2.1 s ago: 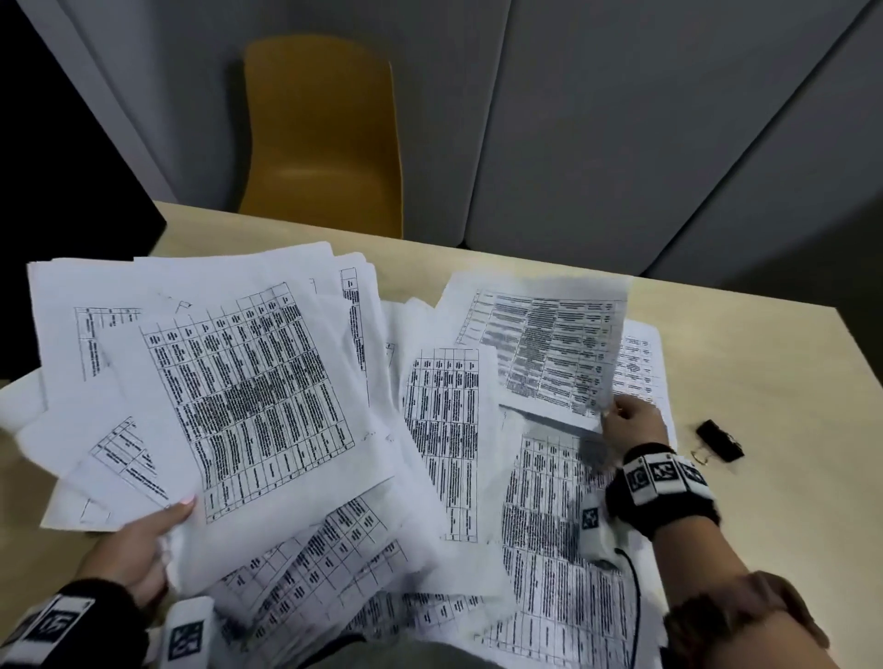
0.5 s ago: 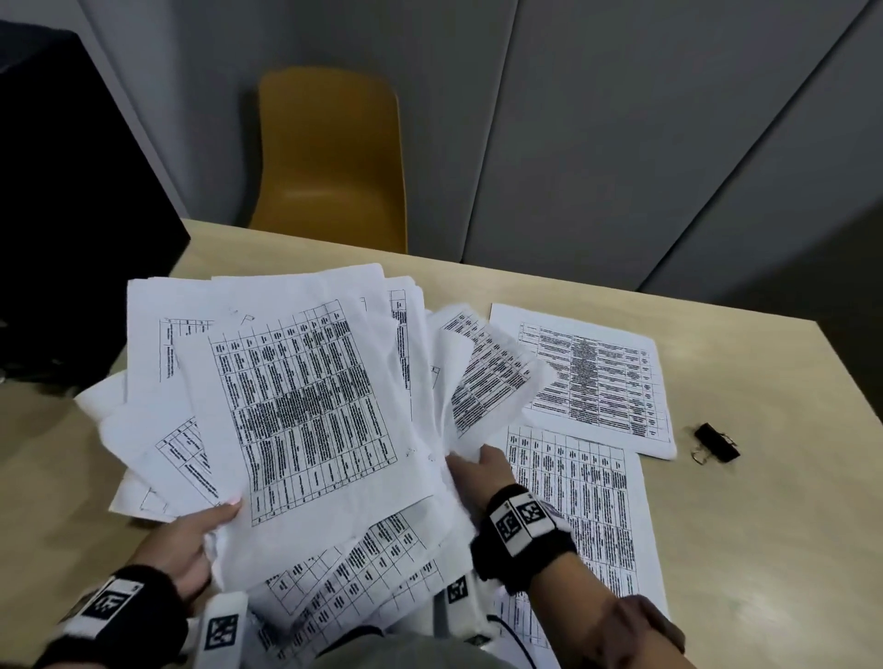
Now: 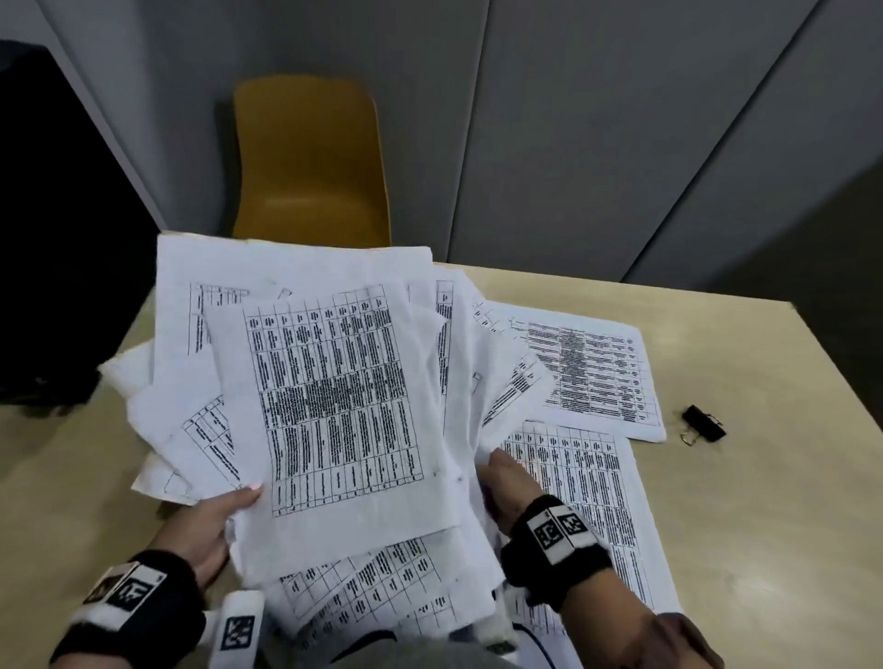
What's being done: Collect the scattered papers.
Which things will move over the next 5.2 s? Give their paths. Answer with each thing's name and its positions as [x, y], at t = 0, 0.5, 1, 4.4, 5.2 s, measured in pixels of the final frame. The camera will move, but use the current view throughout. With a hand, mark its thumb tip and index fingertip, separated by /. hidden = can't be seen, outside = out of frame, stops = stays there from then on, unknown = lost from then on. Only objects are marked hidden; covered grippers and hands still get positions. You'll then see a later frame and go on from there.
stack of printed papers: [328, 421] [357, 429] [346, 417] [244, 453] [254, 462]
printed paper sheet: [582, 370] [582, 370] [582, 370] [544, 414] [490, 401]
left hand: [262, 490]/[279, 493] [285, 488]/[295, 469] [279, 490]/[291, 489] [195, 526]/[203, 524] [203, 529]/[210, 529]
right hand: [457, 484]/[456, 473] [466, 476]/[456, 488] [486, 423]/[452, 441] [575, 436]/[591, 442] [524, 425]/[578, 392]

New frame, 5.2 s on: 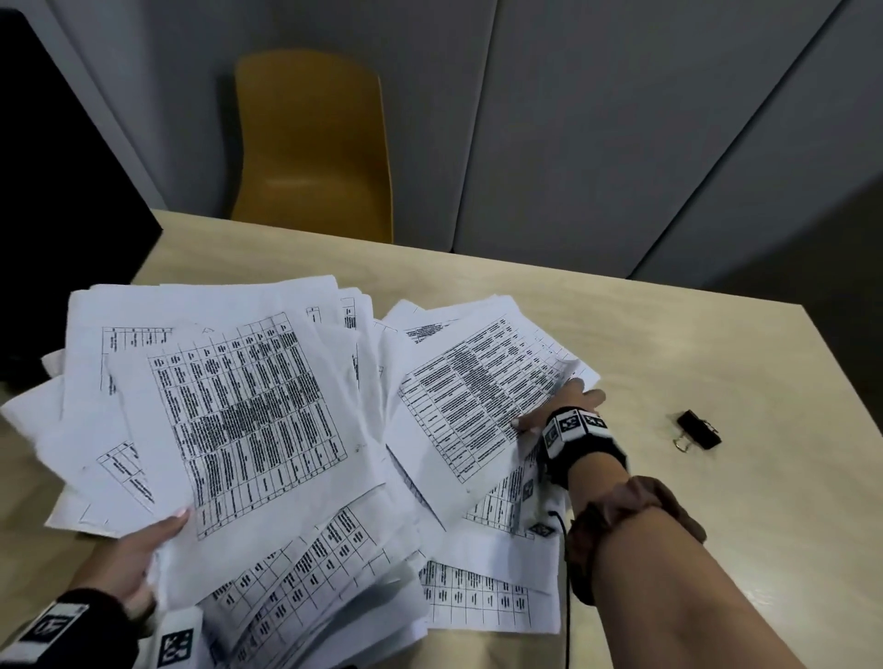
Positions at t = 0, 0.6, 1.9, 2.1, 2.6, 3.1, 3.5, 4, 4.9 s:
stack of printed papers: [235, 448] [232, 444] [240, 465] [254, 477] [236, 450] [236, 451] [240, 449] [226, 435] [356, 441]
printed paper sheet: [476, 397] [499, 397] [332, 399] [292, 436] [265, 423] [268, 423] [266, 424] [246, 414] [361, 420]
printed paper sheet: [483, 586] [483, 586] [483, 586] [483, 586] [483, 586] [420, 485] [436, 457] [410, 438] [499, 452]
printed paper sheet: [428, 327] [428, 327] [428, 327] [428, 327] [428, 327] [403, 336] [412, 317] [400, 358] [520, 377]
left hand: [179, 514]/[186, 514] [183, 513]/[203, 525] [194, 502]/[201, 499] [213, 498]/[215, 505] [189, 507]/[211, 527] [187, 509]/[210, 532] [185, 512]/[213, 534] [180, 506]/[216, 535] [268, 467]/[268, 474]
right hand: [511, 423]/[570, 391] [542, 414]/[577, 412] [409, 405]/[409, 386] [351, 437]/[371, 419] [447, 435]/[515, 383] [442, 428]/[474, 337] [457, 398]/[477, 334] [450, 471]/[457, 453] [500, 488]/[506, 468]

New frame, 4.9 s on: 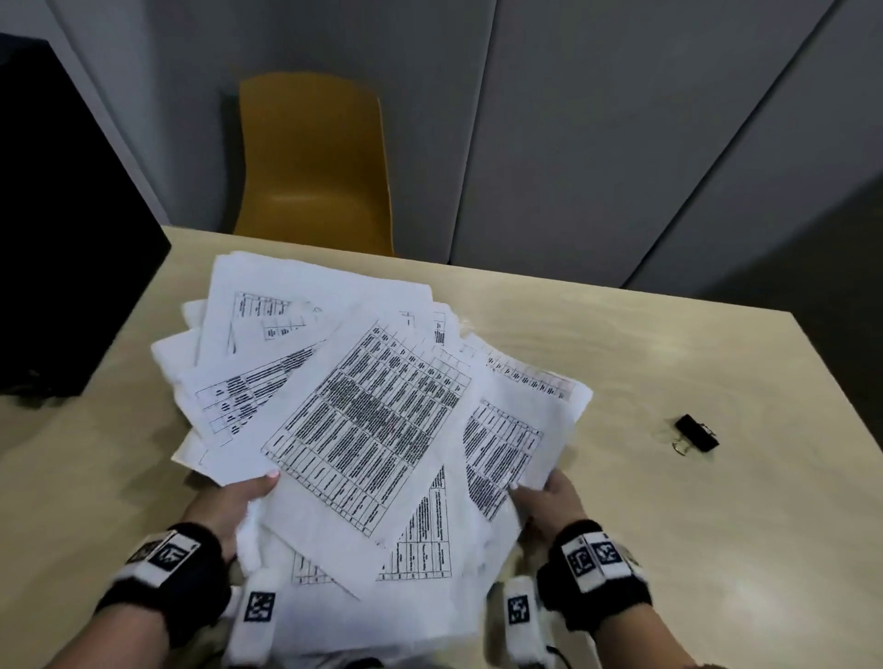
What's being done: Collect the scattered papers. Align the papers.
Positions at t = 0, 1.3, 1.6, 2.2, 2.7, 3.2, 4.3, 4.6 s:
stack of printed papers: [366, 448] [451, 465] [455, 440] [479, 197] [460, 229] [473, 253] [472, 340] [476, 355]
left hand: [280, 475]/[279, 483] [371, 442]/[386, 423] [370, 467]/[384, 448] [375, 321]/[340, 292] [376, 353]/[352, 317] [369, 347]/[358, 318] [349, 435]/[360, 360] [342, 432]/[358, 359]
right hand: [507, 493]/[512, 473] [505, 499]/[520, 487] [518, 506]/[545, 518] [542, 361]/[563, 339] [535, 391]/[574, 360] [545, 387]/[569, 361] [579, 431]/[568, 392] [587, 435]/[579, 389]

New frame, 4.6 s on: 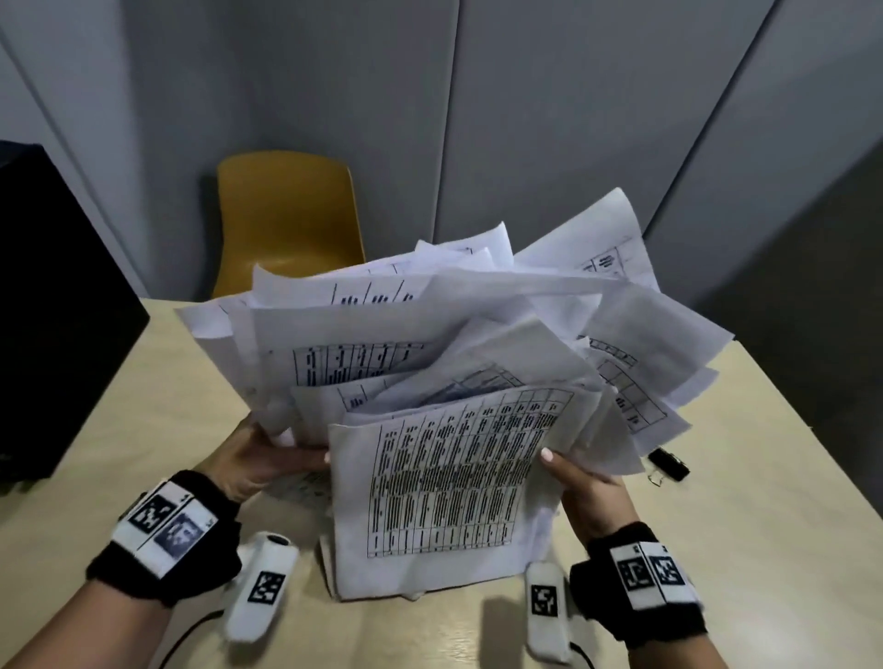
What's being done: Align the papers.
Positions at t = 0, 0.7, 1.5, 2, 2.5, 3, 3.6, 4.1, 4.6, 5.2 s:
stack of printed papers: [448, 407] [442, 369] [447, 399] [435, 361] [440, 367] [451, 384] [438, 388] [430, 405] [439, 412] [432, 413]
left hand: [326, 491]/[339, 419] [352, 454]/[337, 398] [362, 467]/[351, 428] [345, 420]/[339, 401] [342, 425]/[335, 405] [350, 449]/[349, 395] [344, 431]/[344, 416] [373, 454]/[360, 423] [355, 443]/[340, 411] [357, 431]/[343, 397]
right hand: [556, 475]/[550, 430] [515, 451]/[532, 428] [533, 455]/[542, 422] [511, 440]/[528, 410] [515, 449]/[536, 418] [531, 446]/[541, 408] [516, 450]/[528, 414] [493, 456]/[509, 424] [514, 453]/[534, 418] [518, 437]/[527, 422]

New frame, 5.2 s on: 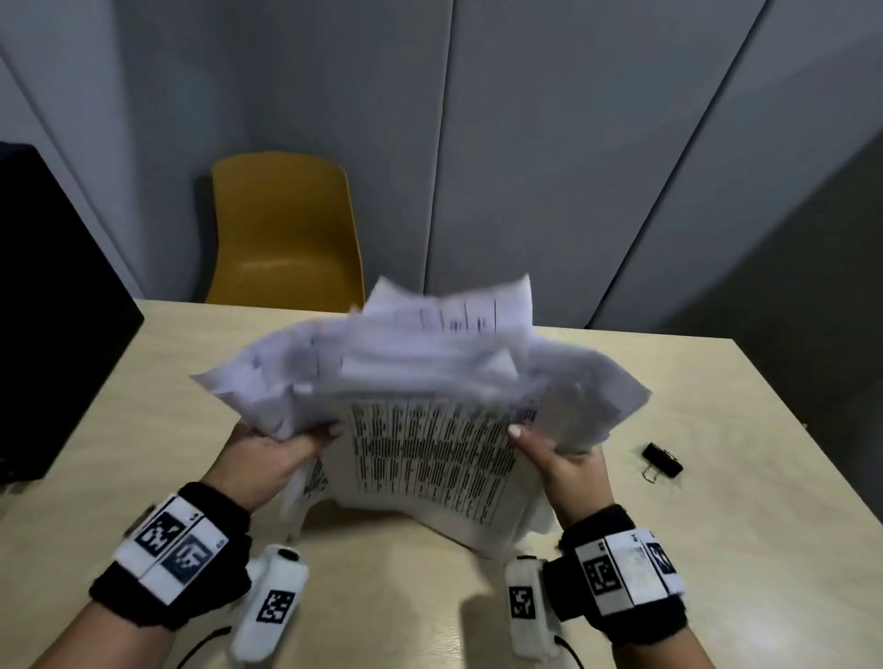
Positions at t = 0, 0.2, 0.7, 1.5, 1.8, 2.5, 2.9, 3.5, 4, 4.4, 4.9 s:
stack of printed papers: [425, 410] [429, 372] [439, 395] [449, 392] [450, 389] [456, 400] [441, 420] [455, 420] [444, 403] [442, 400] [429, 409]
left hand: [350, 427]/[336, 393] [353, 409]/[344, 372] [311, 406]/[235, 315] [325, 395]/[320, 353] [339, 378]/[348, 366] [337, 381]/[357, 373] [347, 394]/[359, 389] [358, 444]/[347, 364] [375, 425]/[319, 330] [368, 409]/[365, 372] [353, 432]/[308, 331]
right hand: [510, 432]/[519, 417] [503, 422]/[507, 407] [515, 415]/[524, 401] [519, 414]/[526, 382] [526, 421]/[526, 386] [524, 425]/[517, 392] [519, 429]/[515, 403] [543, 437]/[542, 410] [511, 426]/[528, 371] [497, 423]/[506, 402] [497, 435]/[518, 376]

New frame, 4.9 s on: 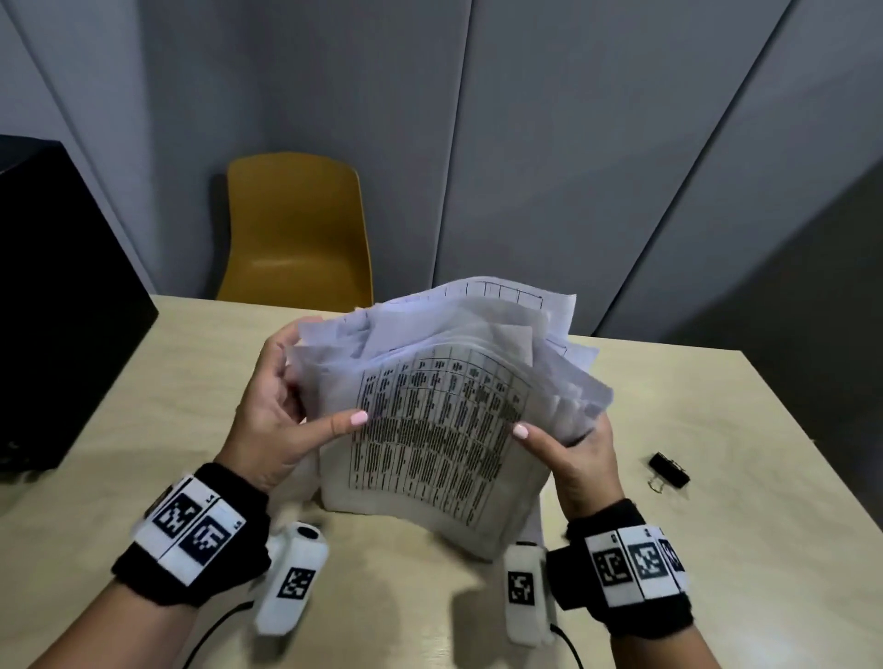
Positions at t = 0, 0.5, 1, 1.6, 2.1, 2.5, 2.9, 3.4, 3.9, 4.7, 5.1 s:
stack of printed papers: [441, 411] [441, 413] [442, 417] [439, 414] [439, 420] [456, 431] [447, 425] [443, 427] [438, 432] [438, 444] [437, 427]
left hand: [368, 431]/[325, 331] [368, 410]/[366, 393] [378, 407]/[340, 340] [383, 380]/[373, 310] [372, 407]/[269, 288] [391, 422]/[387, 375] [382, 407]/[355, 347] [358, 378]/[359, 320] [350, 379]/[365, 330] [388, 438]/[341, 342] [393, 422]/[302, 314]
right hand: [509, 439]/[529, 381] [494, 441]/[498, 419] [518, 407]/[638, 336] [504, 389]/[534, 337] [522, 404]/[556, 357] [529, 413]/[562, 352] [517, 404]/[580, 339] [523, 383]/[570, 326] [519, 394]/[535, 347] [497, 449]/[519, 411] [541, 395]/[566, 348]

